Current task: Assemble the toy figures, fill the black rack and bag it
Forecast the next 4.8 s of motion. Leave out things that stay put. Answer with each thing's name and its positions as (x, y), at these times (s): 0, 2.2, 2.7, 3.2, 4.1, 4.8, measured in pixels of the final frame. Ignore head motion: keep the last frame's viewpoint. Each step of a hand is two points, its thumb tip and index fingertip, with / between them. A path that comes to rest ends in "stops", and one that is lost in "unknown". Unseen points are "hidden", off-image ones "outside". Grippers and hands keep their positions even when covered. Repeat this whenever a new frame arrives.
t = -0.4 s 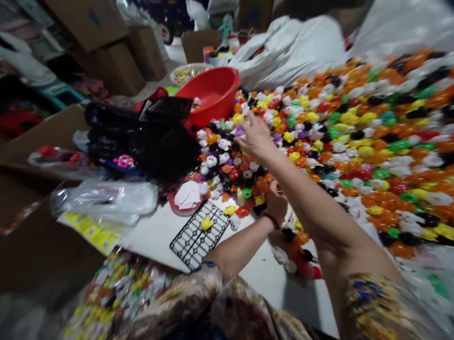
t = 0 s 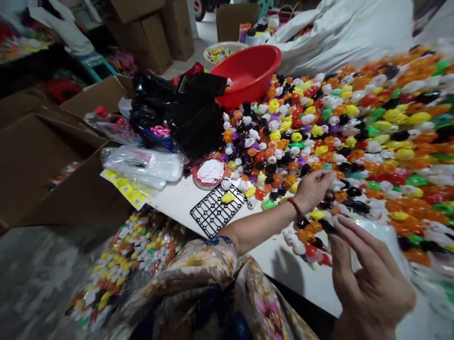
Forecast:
white toy figure: hidden hidden hidden (162, 244) (241, 253) (276, 234)
black toy piece: hidden hidden hidden hidden (254, 262) (285, 246)

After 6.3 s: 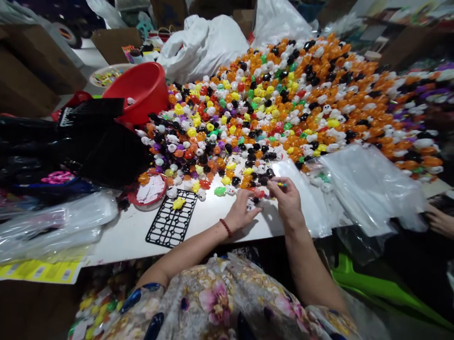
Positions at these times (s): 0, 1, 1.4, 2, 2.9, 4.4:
white toy figure: (251, 203) (222, 224) (225, 227) (229, 200) hidden hidden
black toy piece: (256, 200) (231, 224) (233, 214) (236, 202) hidden hidden
small multicolored pencil stick: (279, 184) (247, 223) (237, 230) (244, 206) stops
left hand: (260, 209)/(257, 199) (220, 208)/(223, 220) (223, 212)/(224, 225) (206, 194)/(206, 189) (210, 200)/(214, 206) (205, 183)/(197, 183)
right hand: (266, 181)/(270, 182) (230, 227)/(237, 226) (221, 234)/(227, 232) (243, 167)/(240, 169) (222, 206)/(226, 204) (241, 152)/(238, 151)

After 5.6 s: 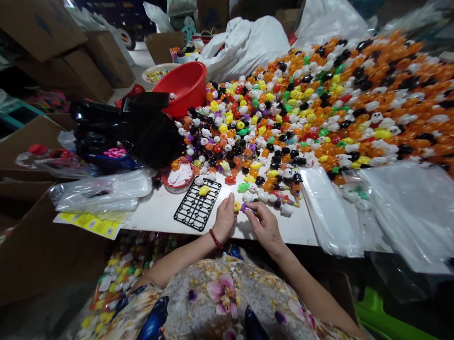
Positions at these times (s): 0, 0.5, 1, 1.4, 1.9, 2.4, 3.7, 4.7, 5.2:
yellow ghost figure: (204, 191) (204, 191) (204, 191) (208, 189) (224, 189) (235, 195) (234, 196) (236, 204) (241, 199)
small yellow toy figure: (237, 207) (239, 205) (244, 196) (250, 188) (250, 188) hidden hidden hidden hidden
purple toy piece: (244, 207) (246, 208) (252, 199) hidden hidden hidden hidden hidden hidden
purple toy piece: hidden hidden hidden hidden (253, 144) (249, 196) (246, 200) (245, 210) (250, 202)
left hand: (234, 189)/(235, 205) (234, 192)/(232, 204) (230, 192)/(230, 199) (208, 190)/(208, 187) (227, 183)/(221, 188) (237, 190)/(232, 192) (239, 195)/(234, 196) (243, 202)/(239, 208) (239, 191)/(236, 199)
right hand: (246, 207)/(244, 207) (245, 208)/(245, 209) (254, 201)/(252, 200) (265, 176)/(263, 176) (254, 150)/(251, 146) (256, 201)/(249, 193) (254, 203)/(248, 199) (246, 211)/(242, 212) (259, 202)/(254, 198)

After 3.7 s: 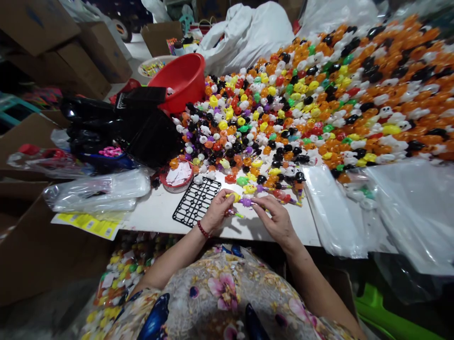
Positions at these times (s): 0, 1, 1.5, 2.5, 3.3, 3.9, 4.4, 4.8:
purple toy piece: (246, 201) (246, 211) (251, 202) hidden hidden hidden hidden hidden
small orange toy piece: hidden hidden hidden (255, 200) (250, 206) (249, 209) (248, 205) hidden
red toy figure: (230, 178) (230, 178) (230, 178) hidden (239, 198) (239, 201) (241, 201) hidden
left hand: (238, 196)/(234, 197) (243, 202)/(239, 208) (239, 191)/(236, 199) (234, 183)/(233, 179) (245, 200)/(240, 193) (246, 205)/(244, 194) (247, 204)/(244, 193) (227, 177)/(232, 166)
right hand: (254, 204)/(248, 200) (246, 212)/(242, 213) (259, 203)/(255, 199) (255, 207)/(252, 195) (252, 212)/(247, 202) (253, 212)/(246, 212) (249, 207)/(241, 206) (289, 184)/(287, 181)

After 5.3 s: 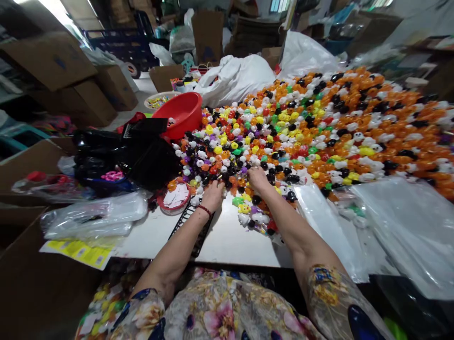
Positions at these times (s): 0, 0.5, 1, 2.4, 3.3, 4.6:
pale yellow toy figure: hidden (223, 204) (232, 225) (245, 221) hidden hidden
black toy piece with stick: hidden (242, 181) (244, 217) (258, 223) hidden hidden
purple toy piece with stick: hidden hidden hidden hidden (217, 195) (289, 285)
left hand: (219, 193)/(224, 187) (225, 199)/(225, 201) (236, 216)/(233, 222) (240, 212)/(240, 223) (223, 207)/(231, 196) (255, 182)/(254, 178)
right hand: (250, 175)/(246, 176) (248, 179)/(249, 179) (247, 213)/(248, 214) (263, 218)/(264, 219) (246, 173)/(245, 173) (273, 274)/(267, 256)

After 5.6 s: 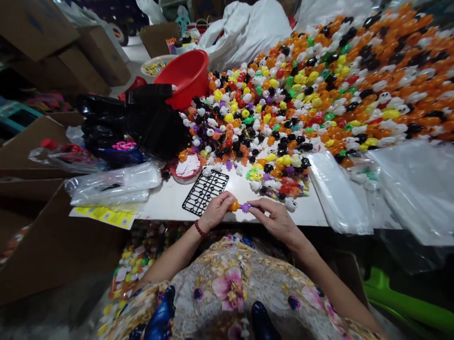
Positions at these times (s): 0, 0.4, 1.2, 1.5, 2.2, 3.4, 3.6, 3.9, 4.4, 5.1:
purple toy piece with stick: (245, 207) (248, 210) (262, 198) stops
orange pumpkin figure: (233, 205) (238, 210) (245, 213) stops
white skull figure: hidden hidden hidden (213, 155) (239, 185) hidden hidden hidden hidden hidden
white ghost figure: hidden hidden hidden hidden hidden hidden (203, 161) (211, 161) (225, 171) (244, 184)
purple toy piece: (229, 164) (229, 164) (229, 164) (229, 164) (229, 164) (229, 164) (229, 164) (230, 165) (243, 168) (254, 186)
left hand: (236, 198)/(234, 205) (236, 199)/(232, 209) (227, 177)/(230, 175) (220, 167)/(220, 164) (243, 186)/(241, 183) (221, 174)/(220, 173) (211, 172)/(212, 168) (214, 166)/(215, 163) (225, 174)/(224, 167) (245, 182)/(243, 181)
right hand: (248, 208)/(244, 206) (244, 211)/(245, 214) (242, 173)/(241, 173) (239, 167)/(237, 162) (253, 176)/(256, 178) (290, 167)/(289, 168) (282, 164)/(284, 157) (236, 170)/(228, 164) (239, 172)/(237, 167) (256, 191)/(250, 184)

